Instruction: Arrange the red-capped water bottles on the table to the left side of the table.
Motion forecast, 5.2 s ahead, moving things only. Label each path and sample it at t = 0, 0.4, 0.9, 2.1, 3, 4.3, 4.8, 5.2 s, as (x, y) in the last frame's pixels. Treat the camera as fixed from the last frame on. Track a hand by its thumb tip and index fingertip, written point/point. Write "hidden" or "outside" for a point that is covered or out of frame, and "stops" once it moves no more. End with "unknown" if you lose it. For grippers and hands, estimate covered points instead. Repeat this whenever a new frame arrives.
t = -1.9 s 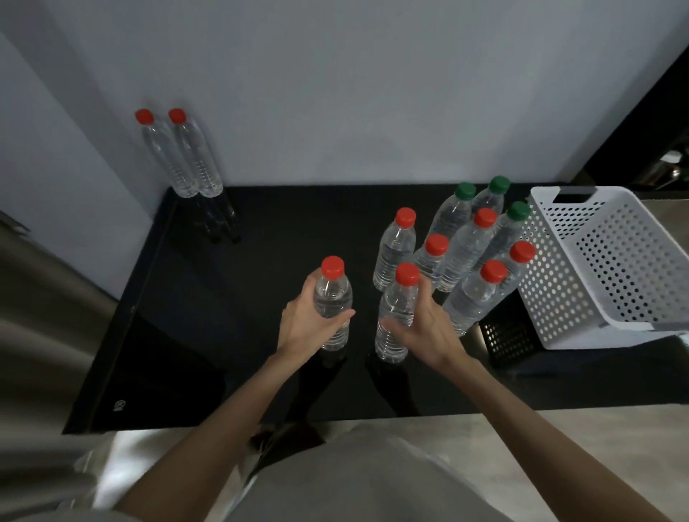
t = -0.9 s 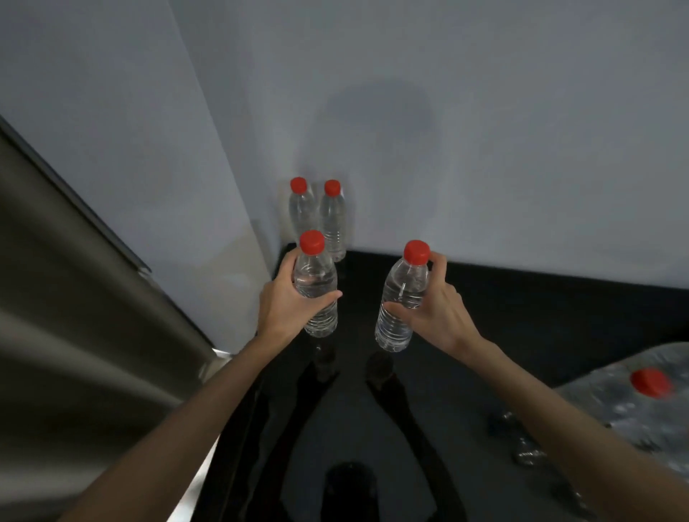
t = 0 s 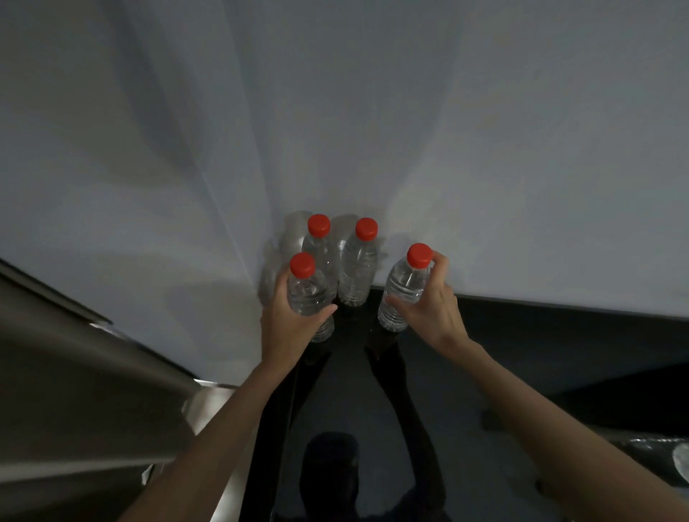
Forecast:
red-capped water bottle: (405, 288) (396, 266) (396, 265) (395, 256) stops
left hand: (340, 308)/(303, 266) (341, 319)/(312, 272) (338, 309)/(310, 266) (507, 397)/(490, 330) outside outside outside outside/(550, 472)
right hand: (386, 298)/(417, 252) (375, 272)/(409, 231) (390, 273)/(418, 238) (669, 435)/(674, 372) outside outside outside outside

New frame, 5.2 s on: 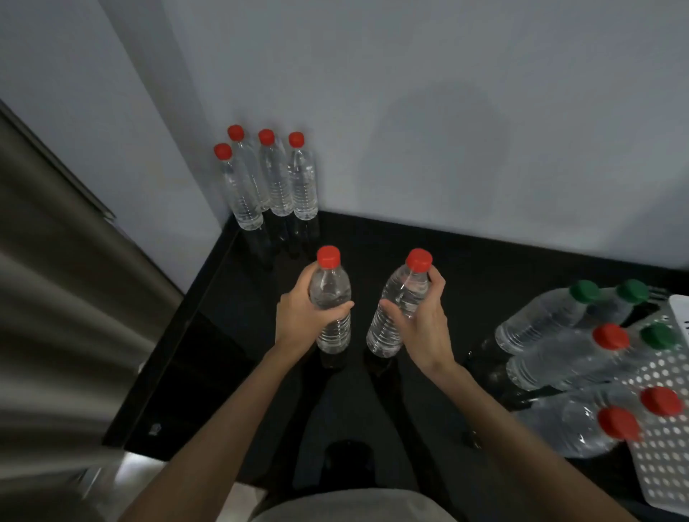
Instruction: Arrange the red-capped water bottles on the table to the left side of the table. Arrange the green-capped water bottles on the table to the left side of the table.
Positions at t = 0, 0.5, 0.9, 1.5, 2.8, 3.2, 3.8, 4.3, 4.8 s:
red-capped water bottle: (331, 300) (269, 209) (267, 197) (270, 194) (277, 201) (270, 196) stops
red-capped water bottle: (399, 303) (316, 219) (300, 204) (302, 203) (298, 202) stops
green-capped water bottle: (624, 358) (624, 358) (624, 358) (624, 358) (624, 358) (624, 358) (624, 358) (624, 358) (654, 362)
left hand: (352, 307)/(328, 265) (282, 209)/(265, 175) (279, 197)/(265, 170) (280, 195)/(259, 165) (264, 210)/(274, 220) (270, 210)/(274, 216) (318, 217)/(326, 196) (527, 294)/(534, 265) (589, 321)/(570, 275)
right hand: (383, 304)/(418, 262) (287, 212)/(315, 171) (268, 193)/(295, 158) (272, 191)/(295, 164) (279, 173)/(296, 162) (277, 182)/(294, 164) (349, 220)/(350, 195) (597, 320)/(603, 287) (660, 348)/(677, 320)

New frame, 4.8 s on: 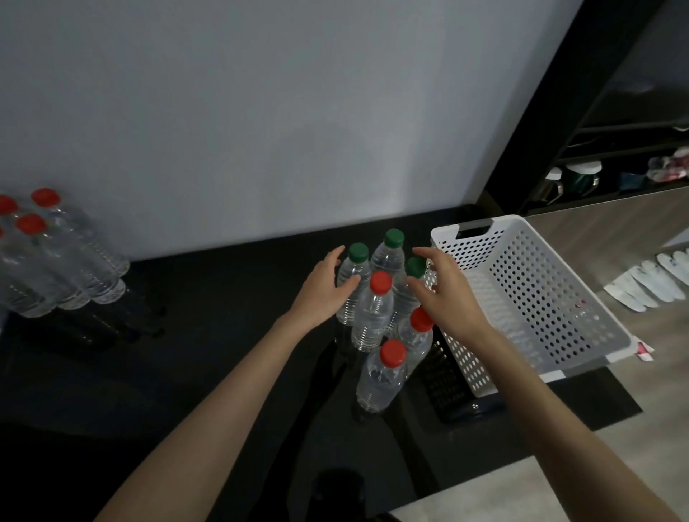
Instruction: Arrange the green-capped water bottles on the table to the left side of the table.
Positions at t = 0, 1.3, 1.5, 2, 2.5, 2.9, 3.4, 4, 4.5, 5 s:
green-capped water bottle: (351, 283) (318, 261) (294, 235) (167, 239) (111, 296) (108, 295) (106, 298) (103, 293) (111, 238) (118, 231)
green-capped water bottle: (407, 291) (421, 259) (408, 219) (248, 228) (183, 273) (169, 281) (179, 279) (191, 284) stops
left hand: (361, 277)/(343, 243) (332, 253)/(318, 236) (307, 225)/(293, 207) (173, 227)/(157, 206) (117, 289)/(107, 269) (113, 290)/(106, 271) (82, 313)/(77, 300) (103, 313)/(123, 316) (93, 293)/(131, 288) (114, 249)/(126, 253)
right hand: (406, 278)/(412, 251) (408, 244)/(433, 220) (393, 193)/(425, 159) (217, 201)/(239, 169) (147, 259)/(162, 235) (128, 271)/(139, 248) (135, 264)/(145, 244) (68, 272)/(74, 254) (84, 213)/(92, 203) (78, 204)/(81, 191)

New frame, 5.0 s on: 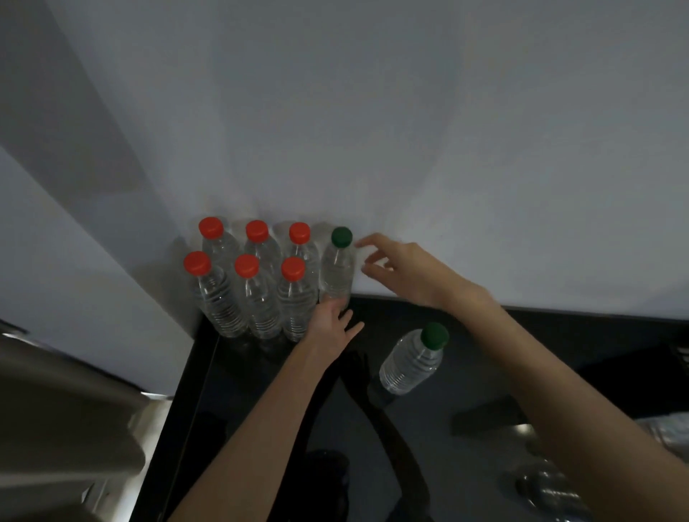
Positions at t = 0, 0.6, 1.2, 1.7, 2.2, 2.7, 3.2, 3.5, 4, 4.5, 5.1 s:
green-capped water bottle: (413, 360) (405, 345) (371, 277) stops
green-capped water bottle: (678, 436) (678, 436) (678, 436) (678, 436) (678, 436) outside (665, 417) (654, 403) (517, 348) (422, 299) (403, 276)
left hand: (340, 298)/(336, 296) (346, 296)/(339, 288) (344, 294)/(339, 293) (354, 299)/(344, 293) (533, 348)/(525, 305) outside outside outside/(683, 384) (544, 386)/(514, 346) (416, 319)/(413, 312) (405, 298)/(392, 285)
right hand: (362, 265)/(356, 243) (402, 321)/(417, 309) (369, 253)/(379, 244) (383, 259)/(390, 237) (630, 361)/(621, 327) outside outside outside (575, 340)/(575, 317) (443, 280)/(443, 262) (414, 256)/(416, 238)

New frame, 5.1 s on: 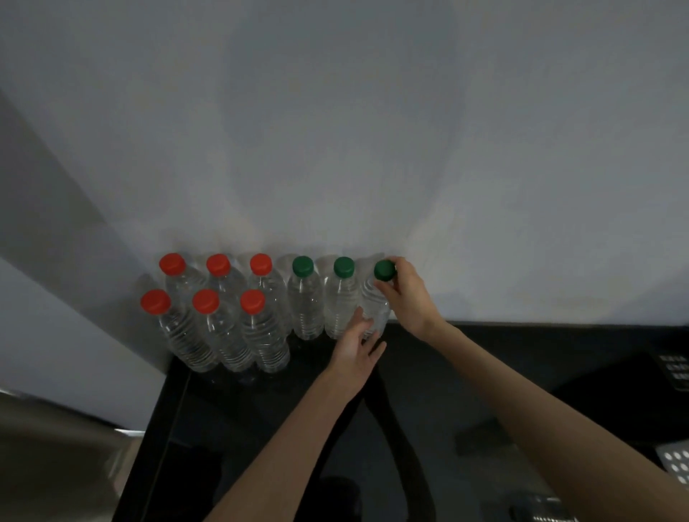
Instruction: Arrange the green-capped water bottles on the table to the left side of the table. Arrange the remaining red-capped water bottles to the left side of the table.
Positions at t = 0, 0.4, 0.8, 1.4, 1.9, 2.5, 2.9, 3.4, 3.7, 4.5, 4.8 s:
red-capped water bottle: outside outside outside outside outside (609, 498) (461, 431) (330, 370) (317, 345) (312, 333) (307, 329)
red-capped water bottle: outside outside outside outside outside outside (578, 456) (385, 368) (355, 345) (347, 334) (343, 330)
left hand: (373, 323)/(363, 310) (386, 322)/(366, 300) (480, 362)/(469, 312) outside outside outside/(649, 495) (503, 465)/(482, 421) (356, 388)/(333, 349) (340, 351)/(320, 323) (312, 366)/(311, 374) (308, 354)/(315, 356)
right hand: (379, 281)/(381, 263) (395, 283)/(403, 253) (559, 377)/(561, 322) outside outside outside (584, 466)/(594, 431) (375, 370)/(390, 348) (343, 344)/(355, 324) (328, 335)/(352, 296) (329, 335)/(352, 312)

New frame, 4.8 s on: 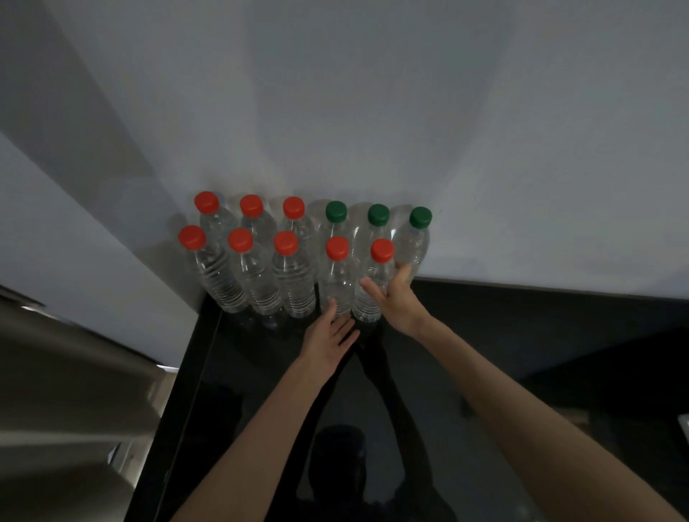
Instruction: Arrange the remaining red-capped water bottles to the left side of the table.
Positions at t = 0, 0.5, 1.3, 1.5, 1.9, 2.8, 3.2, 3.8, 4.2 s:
red-capped water bottle: outside outside outside outside outside (470, 371) (421, 296) (407, 282) (407, 284)
left hand: (339, 301)/(344, 305) (335, 299)/(335, 305) (581, 467)/(539, 393) outside/(663, 489) outside (491, 407)/(458, 381) (421, 314)/(415, 310) (402, 316)/(399, 303) (402, 313)/(396, 301)
right hand: (361, 282)/(384, 263) (363, 288)/(380, 258) (676, 514)/(677, 440) outside outside (513, 388)/(521, 367) (430, 279)/(443, 269) (409, 260)/(420, 245) (422, 264)/(431, 251)

